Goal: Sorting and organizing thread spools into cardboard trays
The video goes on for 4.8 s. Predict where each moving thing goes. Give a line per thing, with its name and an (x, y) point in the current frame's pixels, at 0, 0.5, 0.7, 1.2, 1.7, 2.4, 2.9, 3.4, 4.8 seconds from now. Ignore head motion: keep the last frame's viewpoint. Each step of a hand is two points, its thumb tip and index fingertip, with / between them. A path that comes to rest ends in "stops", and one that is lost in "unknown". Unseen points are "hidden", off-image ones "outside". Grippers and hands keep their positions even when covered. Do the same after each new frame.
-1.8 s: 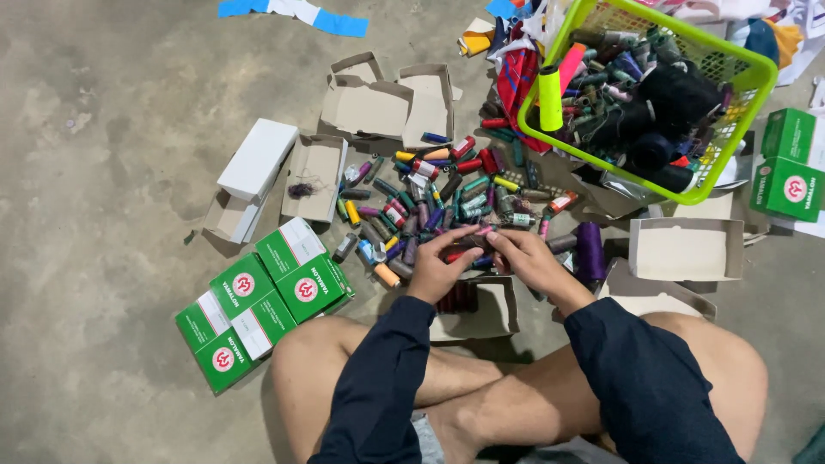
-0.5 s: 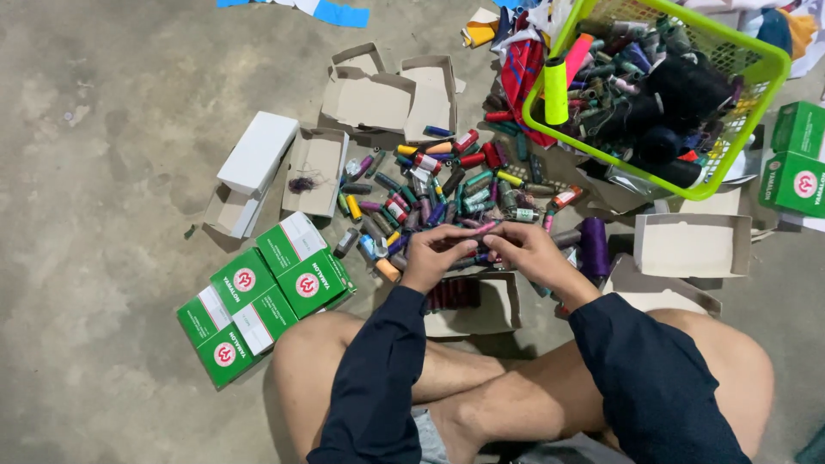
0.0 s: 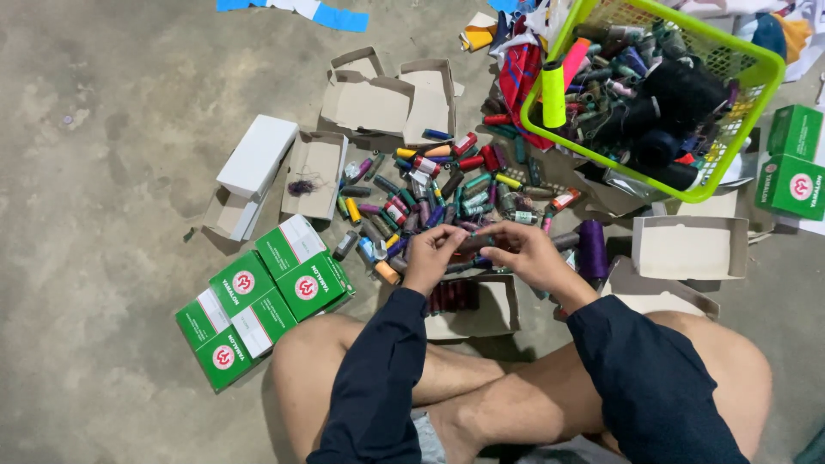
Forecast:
brown thread spool with pink core: (476, 241) (482, 235) (495, 236) (492, 285) (484, 289) stops
dark brown thread spool: (451, 183) (451, 183) (451, 183) (451, 183) (451, 183) (451, 183) (449, 174) (472, 255) (502, 282)
left hand: (464, 232)/(469, 231) (477, 241)/(477, 232) (437, 226)/(445, 222) (425, 290)/(425, 281) (428, 291)/(421, 278) (446, 206)/(450, 201) (451, 185)/(444, 167) (468, 264)/(468, 245) (436, 276)/(431, 273)
right hand: (481, 251)/(474, 229) (488, 245)/(488, 216) (488, 248)/(489, 229) (491, 286)/(498, 272) (491, 294)/(491, 282) (507, 245)/(509, 241) (499, 237)/(500, 232) (481, 265)/(477, 240) (502, 290)/(502, 275)

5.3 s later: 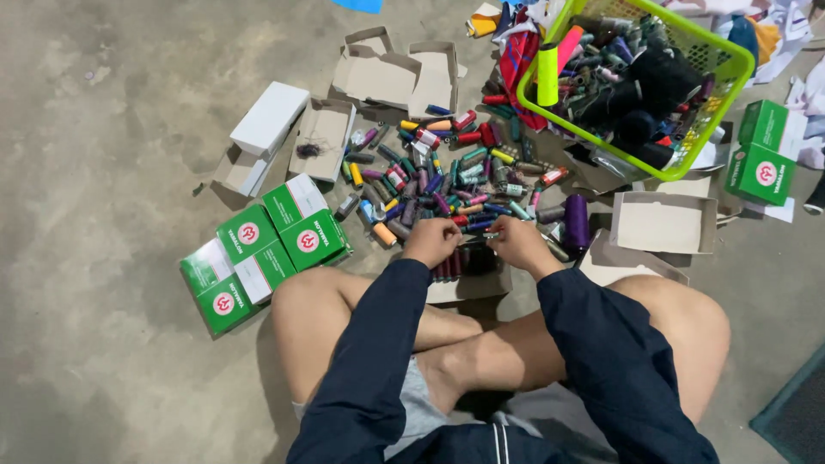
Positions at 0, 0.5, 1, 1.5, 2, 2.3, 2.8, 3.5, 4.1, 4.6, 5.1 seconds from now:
dark brown thread spool: (491, 255) (490, 259) (494, 259) (509, 226) (534, 240) (567, 297) (467, 330) (457, 321) (492, 312) (515, 217) (518, 222)
left hand: (458, 238)/(458, 237) (454, 220)/(456, 217) (439, 211)/(441, 211) (410, 215)/(410, 214) (397, 296)/(393, 290) (286, 304)/(259, 284) (273, 383)/(286, 346) (249, 328)/(259, 297) (442, 353)/(424, 286) (501, 287)/(512, 287) (456, 256)/(455, 237)
right hand: (488, 246)/(492, 235) (473, 241)/(470, 244) (497, 262)/(505, 267) (504, 235)/(511, 237) (530, 254)/(546, 240) (558, 317)/(583, 298) (471, 350)/(485, 323) (458, 344)/(469, 317) (495, 336)/(507, 306) (518, 228)/(522, 218) (518, 231)/(529, 219)

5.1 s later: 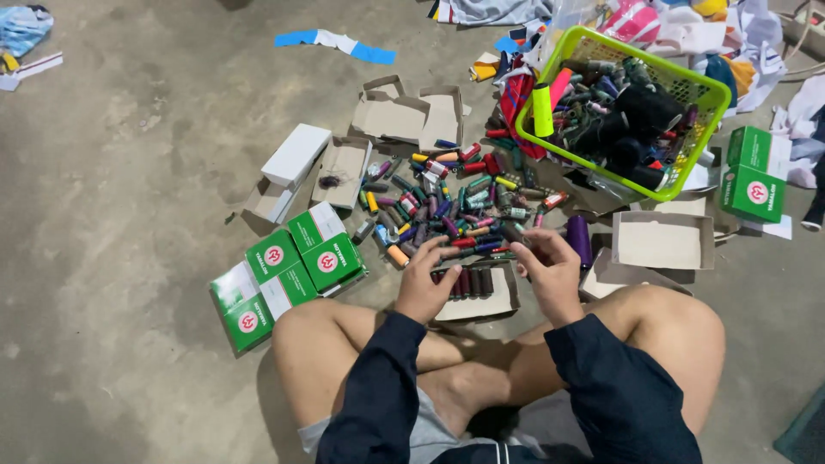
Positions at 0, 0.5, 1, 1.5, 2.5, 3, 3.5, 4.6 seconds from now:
dark brown thread spool: (514, 236) (581, 216) (495, 237) (479, 250) (474, 251) (467, 253) (447, 242) (448, 240)
red-handled thread snips: hidden (511, 243) hidden hidden hidden hidden (505, 248) (495, 262)
left hand: (458, 267)/(457, 250) (434, 234)/(441, 235) (455, 250)/(438, 222) (463, 259)/(467, 256) (458, 258)/(460, 247) (460, 260)/(463, 248) (441, 244)/(443, 233) (443, 243)/(447, 231)
right hand: (514, 243)/(524, 232) (585, 219)/(585, 222) (496, 245)/(504, 235) (479, 258)/(486, 243) (476, 259)/(483, 243) (469, 262)/(472, 245) (514, 248)/(506, 237) (505, 264)/(507, 260)

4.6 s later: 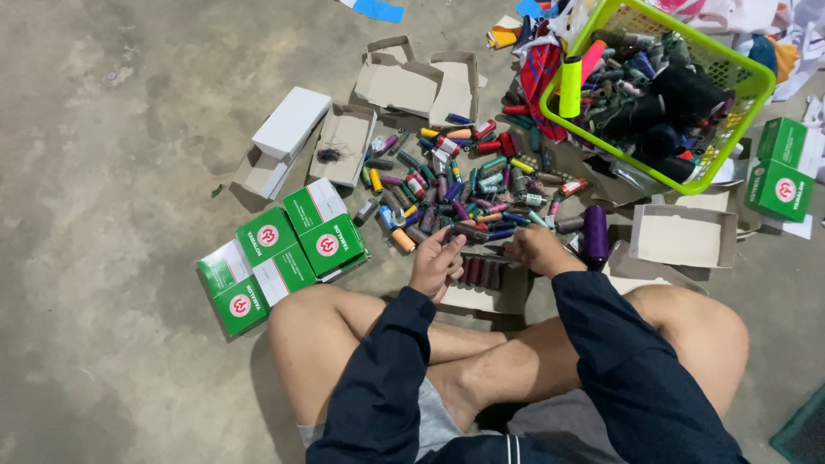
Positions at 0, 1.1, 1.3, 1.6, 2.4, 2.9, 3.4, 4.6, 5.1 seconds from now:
dark brown thread spool: (469, 233) (461, 230) (460, 229) (459, 230) (463, 235) (464, 236) (465, 236) (509, 279) (507, 279)
red-handled thread snips: (505, 251) (523, 219) (503, 228) (475, 237) (478, 240) (477, 238) (477, 238) (523, 260) (527, 233)
left hand: (464, 236)/(468, 223) (457, 233)/(462, 221) (455, 232)/(461, 221) (458, 232)/(463, 220) (462, 236)/(464, 223) (465, 237)/(468, 224) (462, 237)/(465, 225) (422, 226)/(430, 217) (390, 219)/(392, 209)
right hand: (516, 254)/(519, 250) (524, 231)/(517, 216) (505, 243)/(498, 226) (478, 254)/(489, 260) (477, 255)/(492, 256) (480, 255)/(494, 260) (477, 255)/(493, 261) (513, 278)/(533, 283) (521, 252)/(534, 236)

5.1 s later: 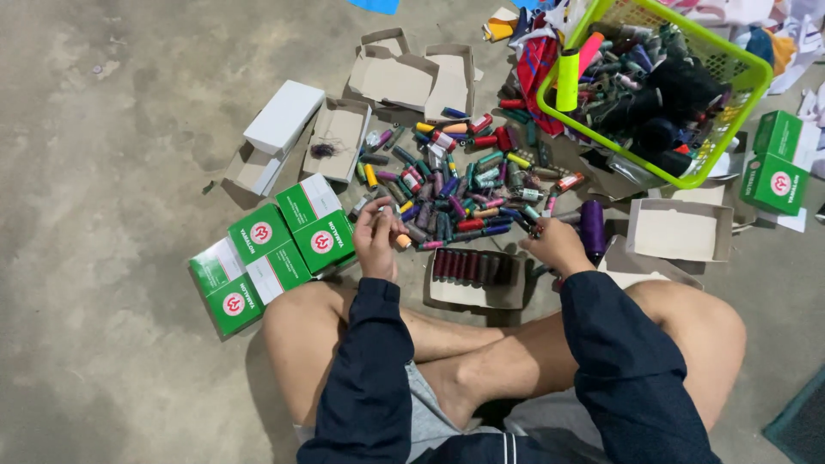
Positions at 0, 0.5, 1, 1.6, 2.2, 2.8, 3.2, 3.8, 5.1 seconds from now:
brown thread spool with pink core: (494, 269) (494, 269) (494, 269) (494, 269) (494, 269) (486, 261) (487, 262) (485, 263) (489, 201)
dark brown thread spool: (505, 271) (505, 271) (505, 271) (505, 271) (501, 266) (496, 261) hidden hidden (499, 202)
brown thread spool: (483, 268) (483, 268) (483, 268) (483, 268) (483, 268) (478, 260) (479, 262) (477, 262) (477, 201)
red-handled thread snips: (526, 224) (505, 242) (506, 241) (511, 244) (527, 246) (543, 248) stops
left hand: (388, 209)/(389, 200) (405, 212)/(399, 199) (414, 241)/(423, 204) (436, 266)/(428, 252) (436, 252)/(433, 245) (476, 267)/(475, 255) (474, 276)/(479, 245) (469, 273)/(478, 244) (480, 220)/(474, 189)
right hand: (520, 243)/(533, 227) (502, 245)/(504, 238) (505, 244)/(508, 239) (519, 258)/(530, 272) (501, 260)/(501, 244) (502, 272)/(500, 248) (505, 273)/(498, 250) (503, 269)/(497, 252) (501, 221)/(507, 192)

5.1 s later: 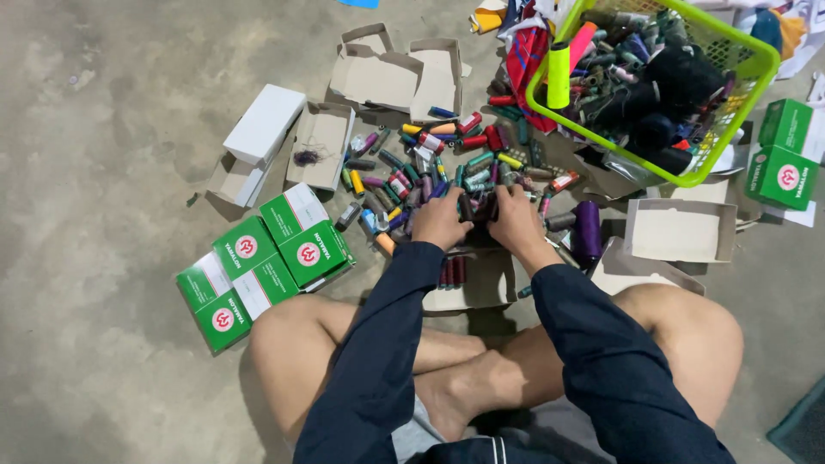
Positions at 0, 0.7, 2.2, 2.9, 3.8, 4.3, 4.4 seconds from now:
brown thread spool with pink core: (478, 206) (489, 199) stops
dark brown thread spool: (490, 206) (498, 200) stops
brown thread spool: (465, 206) (480, 199) stops
left hand: (469, 226)/(462, 194) (484, 213)/(483, 182) (425, 242)/(425, 236) (418, 248)/(420, 245) (405, 213)/(405, 203) stops
right hand: (493, 225)/(498, 195) (500, 216)/(500, 183) (511, 245)/(516, 241) (493, 263)/(480, 246) (649, 408)/(670, 368) unknown

